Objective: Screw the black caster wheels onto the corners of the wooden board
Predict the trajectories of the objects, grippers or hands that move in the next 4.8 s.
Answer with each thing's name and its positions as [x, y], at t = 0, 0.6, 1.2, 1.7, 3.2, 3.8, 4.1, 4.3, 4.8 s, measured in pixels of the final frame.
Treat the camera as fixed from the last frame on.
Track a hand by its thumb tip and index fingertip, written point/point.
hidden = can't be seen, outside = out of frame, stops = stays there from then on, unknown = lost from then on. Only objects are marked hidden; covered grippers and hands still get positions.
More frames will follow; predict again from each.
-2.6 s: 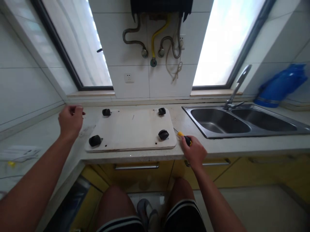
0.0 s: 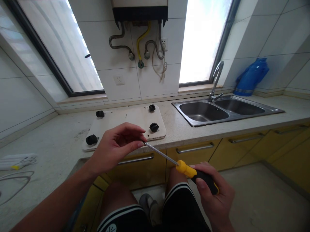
yellow and black screwdriver: [186, 169] [195, 147] [181, 123] [167, 112] [165, 112] [166, 114] [165, 112] [161, 112] [157, 113]
small metal screw: [144, 142] [170, 118] [168, 127] [163, 126] [161, 127] [161, 127] [161, 128] [160, 128] [158, 129]
left hand: [146, 143]/[145, 133] [157, 131]/[154, 121] [157, 131]/[154, 123] stops
right hand: [194, 175]/[191, 169] [201, 155]/[201, 152] [182, 118]/[187, 118] [162, 107]/[171, 111] [160, 105]/[168, 108] [161, 107]/[170, 111] [159, 106]/[163, 102] [158, 104]/[158, 100] [152, 107]/[152, 103]

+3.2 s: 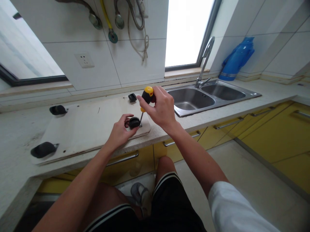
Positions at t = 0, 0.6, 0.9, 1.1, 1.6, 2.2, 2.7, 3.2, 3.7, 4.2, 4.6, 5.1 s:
yellow and black screwdriver: [145, 104] [146, 107] [144, 104] [140, 104] [134, 106] [136, 105] [137, 105] [138, 106] [139, 103] stops
right hand: [136, 95]/[149, 99] [138, 98]/[151, 102] [135, 96]/[141, 90] [134, 94]/[134, 88] [126, 99]/[127, 92] [127, 102]/[133, 94] [133, 107]/[135, 93] [131, 105]/[138, 96] [131, 101]/[140, 90] [136, 108]/[135, 96] [130, 107]/[133, 94] [133, 106]/[133, 93]

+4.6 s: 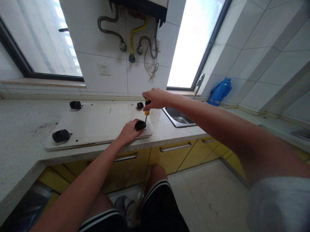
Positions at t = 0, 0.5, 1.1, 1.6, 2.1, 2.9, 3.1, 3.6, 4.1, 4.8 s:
yellow and black screwdriver: [147, 111] [148, 110] [149, 110] [146, 111] [165, 100] [162, 108] [161, 108] [161, 108] [166, 108] [167, 153]
small metal screw: hidden hidden hidden hidden hidden hidden hidden hidden [96, 102] [141, 130]
left hand: [143, 129]/[142, 123] [143, 130]/[142, 123] [143, 129]/[142, 123] [143, 130]/[142, 124] [143, 129]/[142, 124] [51, 90]/[60, 95] [57, 115]/[56, 116] [58, 122]/[55, 125] [93, 102]/[93, 102] [145, 128]/[141, 128]
right hand: [143, 111]/[146, 102] [145, 111]/[146, 102] [147, 111]/[147, 102] [139, 109]/[150, 102] [171, 94]/[169, 104] [170, 106]/[167, 113] [169, 106]/[166, 113] [169, 106]/[167, 113] [176, 107]/[171, 116] [185, 156]/[172, 156]

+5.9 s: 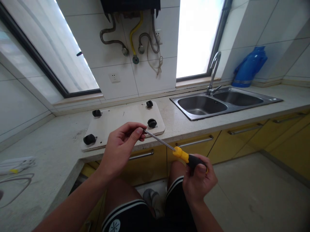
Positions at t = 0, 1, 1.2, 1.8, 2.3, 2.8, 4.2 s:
yellow and black screwdriver: [181, 154] [191, 127] [184, 123] [169, 120] [161, 120] [159, 118] [158, 111]
small metal screw: [145, 131] [165, 117] [162, 120] [156, 125] [153, 125] stops
left hand: [145, 127]/[146, 128] [155, 127]/[152, 114] [154, 127]/[153, 118] [154, 127]/[154, 121] stops
right hand: [201, 163]/[191, 158] [202, 131]/[204, 130] [191, 124]/[196, 122] [171, 117]/[176, 116] [160, 120]/[166, 117] [156, 115]/[162, 110] [155, 109]/[157, 102]

